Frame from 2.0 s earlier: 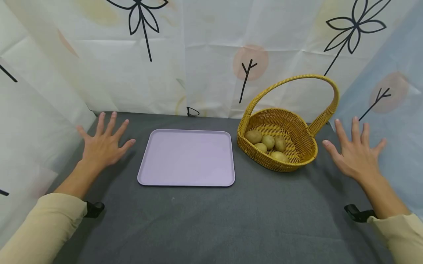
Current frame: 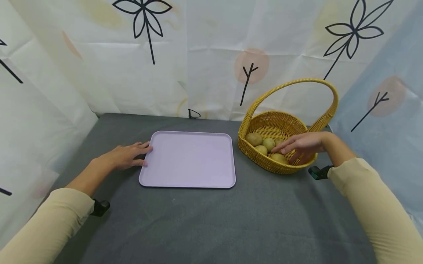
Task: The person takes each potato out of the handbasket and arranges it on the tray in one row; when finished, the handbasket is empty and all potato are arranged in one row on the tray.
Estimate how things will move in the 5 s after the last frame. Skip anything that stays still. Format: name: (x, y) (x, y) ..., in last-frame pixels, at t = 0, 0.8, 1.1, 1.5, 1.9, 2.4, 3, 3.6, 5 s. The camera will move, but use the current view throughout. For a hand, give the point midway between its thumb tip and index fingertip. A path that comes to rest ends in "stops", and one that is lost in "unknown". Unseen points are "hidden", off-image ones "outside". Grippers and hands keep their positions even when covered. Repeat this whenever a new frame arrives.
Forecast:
round yellow potato: (280, 159) (280, 159) (280, 159) (274, 157) (275, 157) (274, 150) (254, 147) (205, 158) (155, 175)
right hand: (277, 152) (276, 157) (275, 158) (273, 158) (274, 158) (273, 149) (252, 146) (202, 159) (150, 174)

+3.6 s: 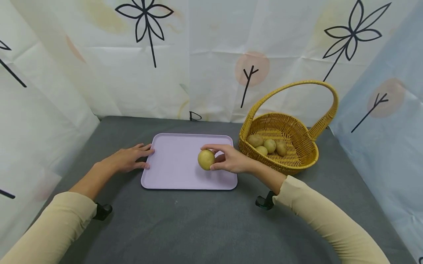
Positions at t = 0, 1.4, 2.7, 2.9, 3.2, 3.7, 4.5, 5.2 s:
round yellow potato: (206, 159) (157, 177) (164, 173) stops
right hand: (204, 160) (153, 176) (197, 169) (221, 160) (252, 147) (275, 139) (281, 140) (277, 141)

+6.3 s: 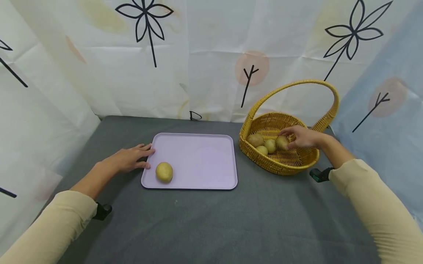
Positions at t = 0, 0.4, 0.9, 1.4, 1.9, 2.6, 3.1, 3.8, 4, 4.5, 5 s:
oval brownish potato: (282, 143) (281, 143) (256, 149) (216, 167) (187, 177) (177, 176) stops
right hand: (280, 141) (279, 143) (254, 150) (213, 169) (183, 179) (173, 178) (185, 176) (248, 148) (260, 141) (271, 140) (270, 144)

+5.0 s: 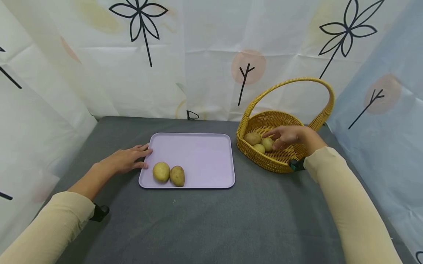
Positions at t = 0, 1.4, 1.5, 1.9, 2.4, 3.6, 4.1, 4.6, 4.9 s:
small pale potato: (268, 144) (269, 143) (270, 143) (270, 140) (247, 148) (190, 177) stops
right hand: (267, 143) (267, 142) (268, 141) (267, 138) (244, 147) (189, 175) (190, 177) (197, 172) (215, 160)

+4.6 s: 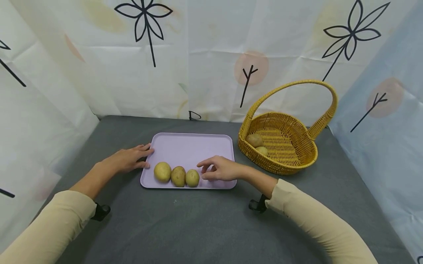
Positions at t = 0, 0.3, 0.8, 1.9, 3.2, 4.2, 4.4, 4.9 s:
small yellow potato: (262, 152) (262, 152) (262, 152) (262, 152) (262, 151) (260, 150) (251, 155) (223, 169)
right hand: (199, 173) (218, 161) (257, 143) (260, 148) (259, 150) (259, 148) (249, 153) (221, 168)

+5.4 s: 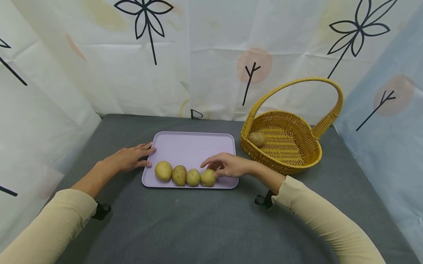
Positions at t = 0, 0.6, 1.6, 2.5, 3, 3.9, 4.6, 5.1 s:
large oblong tan potato: (256, 139) (256, 139) (256, 139) (256, 139) (256, 139) (256, 139) (266, 143) (247, 164)
right hand: (207, 173) (208, 171) (259, 141) (261, 137) (258, 137) (257, 136) (268, 140) (248, 162)

